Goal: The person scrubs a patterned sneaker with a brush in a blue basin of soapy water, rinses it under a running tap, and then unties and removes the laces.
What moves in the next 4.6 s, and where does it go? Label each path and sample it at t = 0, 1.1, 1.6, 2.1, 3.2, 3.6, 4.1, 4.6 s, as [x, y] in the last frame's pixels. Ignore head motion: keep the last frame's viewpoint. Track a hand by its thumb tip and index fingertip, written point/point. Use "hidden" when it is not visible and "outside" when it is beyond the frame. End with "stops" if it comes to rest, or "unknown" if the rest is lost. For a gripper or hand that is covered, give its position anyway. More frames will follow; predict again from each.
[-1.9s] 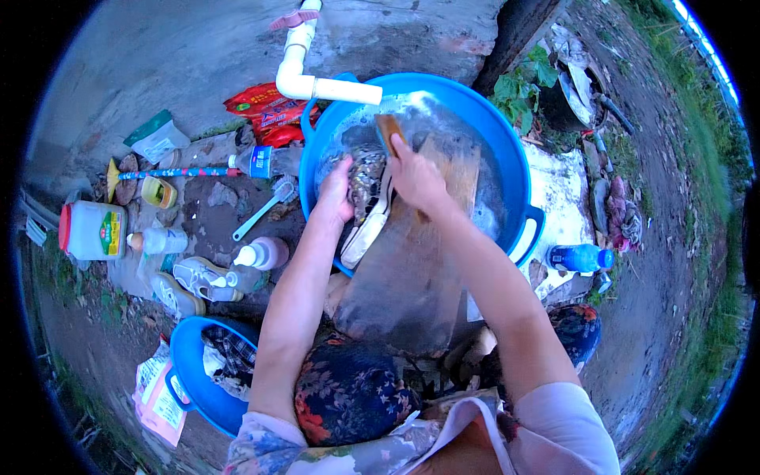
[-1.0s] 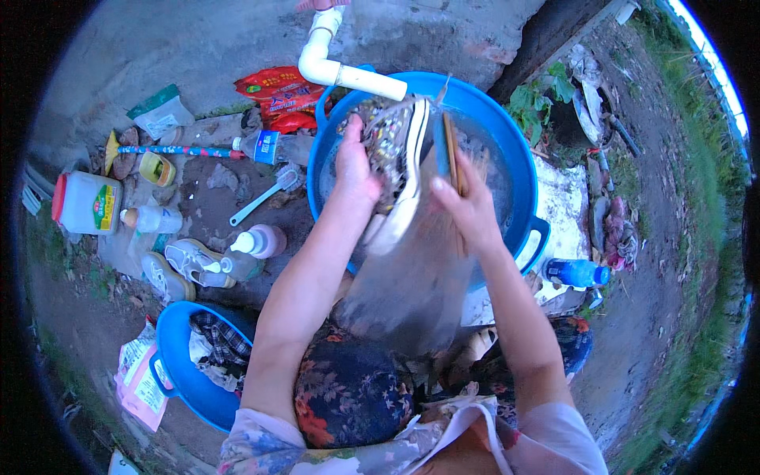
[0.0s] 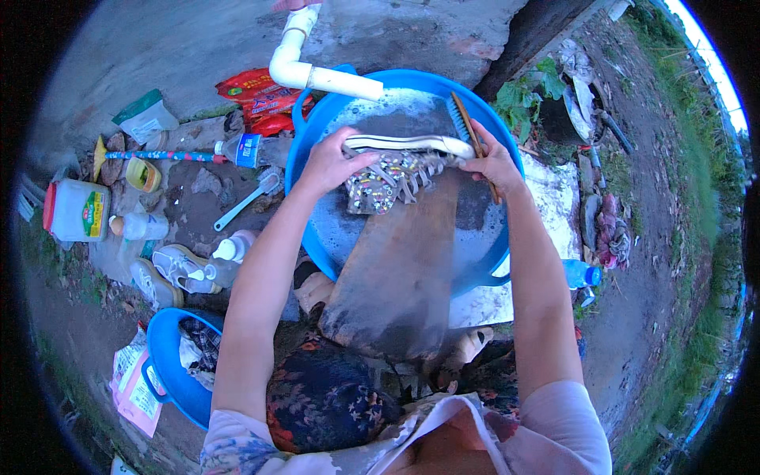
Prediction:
patterned canvas sneaker: [398, 169] [383, 177] [372, 164] [393, 177] [390, 177] [381, 162] [378, 165] [396, 168]
wooden scrub brush: [470, 138] [442, 135] [385, 162] [445, 130] [429, 153] [467, 161] [439, 162] [418, 161]
left hand: [376, 156]/[359, 138] [359, 182]/[339, 172] [354, 168]/[344, 166] [360, 171]/[367, 180] [362, 180]/[367, 174] [352, 174]/[351, 168] [371, 193]/[360, 163] [376, 206]/[367, 140]
right hand: [461, 166]/[471, 123] [440, 156]/[453, 133] [389, 190]/[392, 160] [447, 155]/[452, 124] [436, 178]/[442, 151] [457, 169]/[470, 152] [434, 182]/[448, 158] [414, 196]/[423, 167]

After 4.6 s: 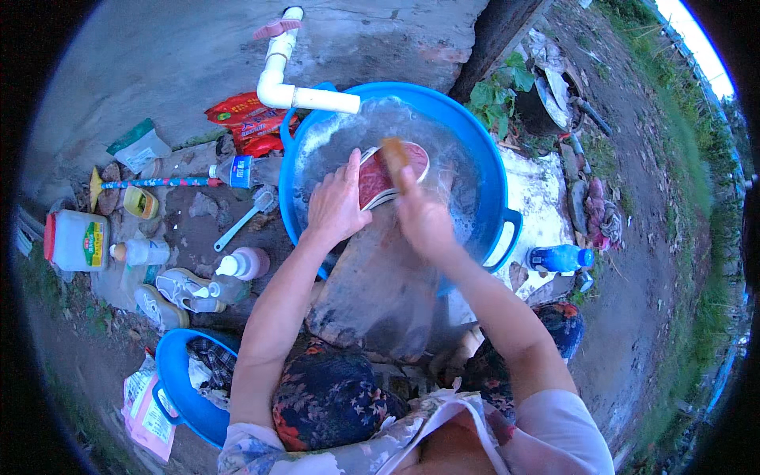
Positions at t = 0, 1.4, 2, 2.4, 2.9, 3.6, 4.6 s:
patterned canvas sneaker: [380, 176] [356, 185] [331, 165] [353, 182] [382, 184] [376, 197] [393, 201]
wooden scrub brush: [399, 166] [440, 180] [418, 186] [428, 197] [434, 167] [403, 155] [436, 191]
left hand: [365, 213]/[350, 152] [363, 181]/[346, 160] [322, 150]/[325, 142] [359, 193]/[345, 162] [361, 172]/[375, 166] [360, 199]/[363, 204] [412, 217]/[402, 195]
right hand: [399, 200]/[405, 172] [432, 189]/[449, 167] [418, 204]/[433, 176] [434, 224]/[449, 194] [435, 195]/[447, 175] [406, 180]/[415, 154] [426, 223]/[447, 177]

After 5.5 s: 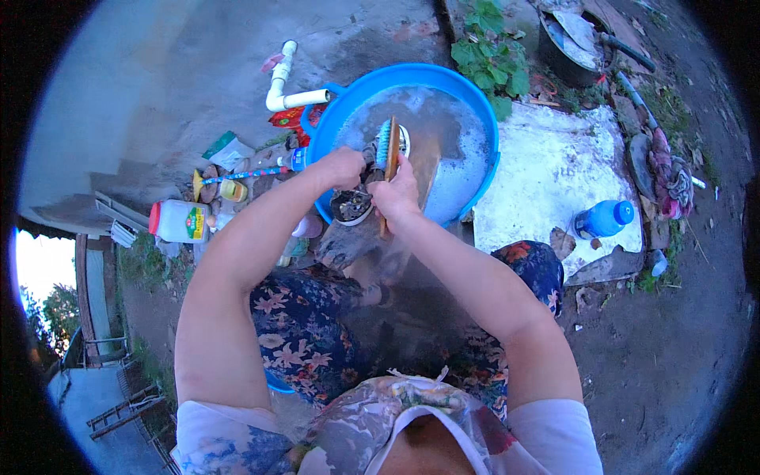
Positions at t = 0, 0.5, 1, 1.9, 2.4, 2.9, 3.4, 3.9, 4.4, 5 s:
patterned canvas sneaker: [363, 180] [365, 174] [364, 180] [353, 144] [368, 164] [395, 166] [398, 172] [417, 161] [396, 137] [391, 141]
wooden scrub brush: [388, 164] [392, 166] [392, 169] [449, 144] [478, 53] [632, 138] [560, 188] [465, 119] [388, 160] [418, 119]
wooden board: [378, 214] [378, 214] [378, 214] [401, 188] [428, 164] [557, 190] [514, 208] [453, 132] stops
left hand: [355, 182]/[357, 175] [355, 140]/[359, 155] [364, 167]/[362, 165] [306, 136]/[326, 128] [322, 158]/[347, 147] [363, 161]/[378, 153] [374, 133]/[397, 157] [390, 151]/[400, 154] [375, 134]/[390, 137] [369, 127]/[386, 125]
right hand: [375, 186]/[400, 153] [369, 188]/[397, 158] [377, 196]/[399, 165] [432, 159]/[436, 154] [459, 98]/[475, 78] [603, 162]/[613, 147] [548, 199]/[551, 195] [445, 131]/[467, 108] [391, 168]/[402, 150] [410, 128]/[422, 108]

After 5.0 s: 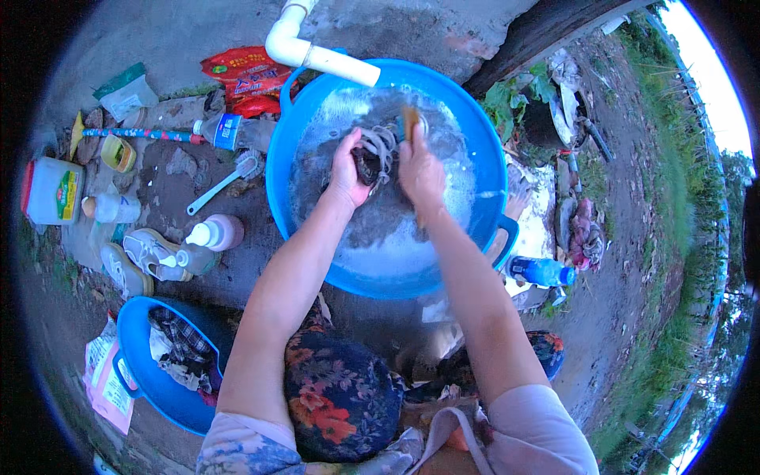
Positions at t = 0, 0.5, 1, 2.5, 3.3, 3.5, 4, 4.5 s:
patterned canvas sneaker: [378, 154] [389, 141] [374, 137] [375, 165] [398, 153] [395, 162] [384, 173] [375, 182]
wooden scrub brush: [413, 138] [373, 163] [367, 161] [393, 228] [399, 209] [395, 221] [401, 217] [410, 212]
left hand: [355, 127]/[375, 132] [335, 123]/[372, 131] [335, 127]/[363, 133] [371, 156]/[379, 153] [392, 164]/[400, 157] [398, 176]/[401, 164] [379, 148]/[371, 157] [370, 141]/[367, 144]
right hand: [402, 146]/[420, 126] [370, 184]/[381, 155] [371, 186]/[377, 158] [418, 266]/[420, 231] [392, 226]/[407, 196] [398, 245]/[404, 211] [415, 250]/[424, 219] [427, 251]/[432, 218]

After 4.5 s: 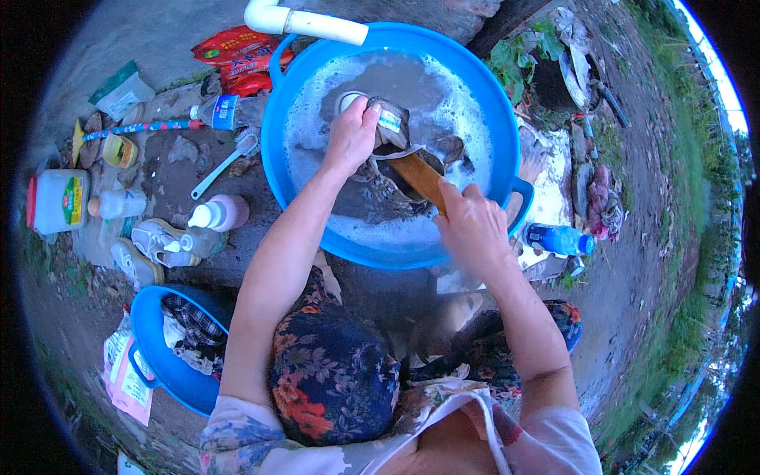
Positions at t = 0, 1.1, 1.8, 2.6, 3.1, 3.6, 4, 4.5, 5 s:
patterned canvas sneaker: [382, 148] [382, 137] [374, 129] [367, 128] [372, 132] [373, 127] [372, 120] [434, 95] [379, 126]
wooden scrub brush: [420, 178] [406, 151] [401, 145] [390, 155] [401, 157] [404, 146] [420, 162] [442, 169] [414, 176]
left hand: [374, 105]/[372, 110] [347, 89]/[390, 105] [334, 81]/[388, 89] [333, 83]/[384, 92] [338, 84]/[390, 95] [337, 83]/[389, 92] [386, 94]/[372, 72] [440, 133]/[455, 56] [383, 96]/[373, 80]
right hand: [440, 219]/[444, 183] [408, 166]/[408, 142] [406, 168]/[407, 139] [398, 177]/[402, 151] [409, 172]/[411, 148] [414, 172]/[415, 150] [423, 198]/[422, 156] [444, 208]/[443, 155] [412, 205]/[414, 166]

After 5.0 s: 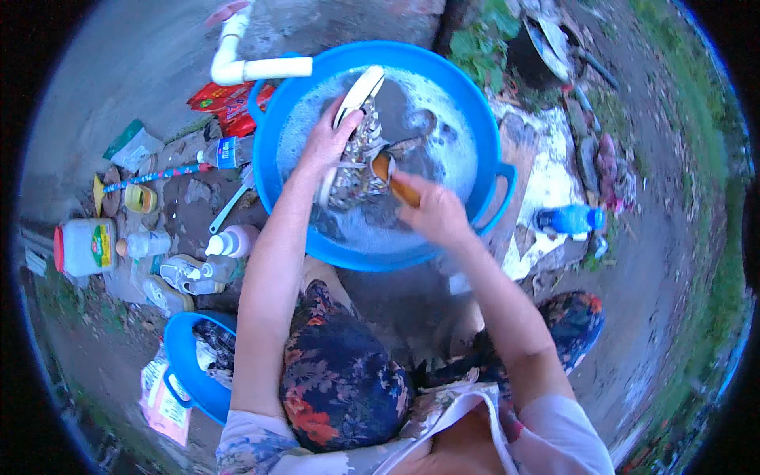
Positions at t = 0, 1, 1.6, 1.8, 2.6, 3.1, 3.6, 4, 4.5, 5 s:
patterned canvas sneaker: [359, 142] [374, 158] [373, 154] [368, 151] [356, 149] [369, 151] [382, 152] [384, 149] [371, 121] [397, 160]
wooden scrub brush: [397, 182] [399, 161] [391, 160] [387, 159] [376, 167] [397, 163] [403, 150] [401, 153] [431, 146] [431, 166]
left hand: [354, 114]/[347, 101] [341, 120]/[375, 130] [343, 116]/[381, 125] [334, 120]/[373, 127] [331, 116]/[368, 121] [340, 118]/[377, 129] [359, 115]/[394, 129] [358, 116]/[388, 129] [312, 111]/[348, 104] [371, 154]/[384, 125]
right hand: [399, 209]/[396, 173] [386, 174]/[395, 153] [381, 171]/[390, 149] [390, 183]/[395, 158] [386, 196]/[388, 168] [395, 186]/[399, 163] [397, 160]/[405, 141] [396, 167]/[402, 144] [444, 175]/[430, 138] [425, 177]/[433, 158]

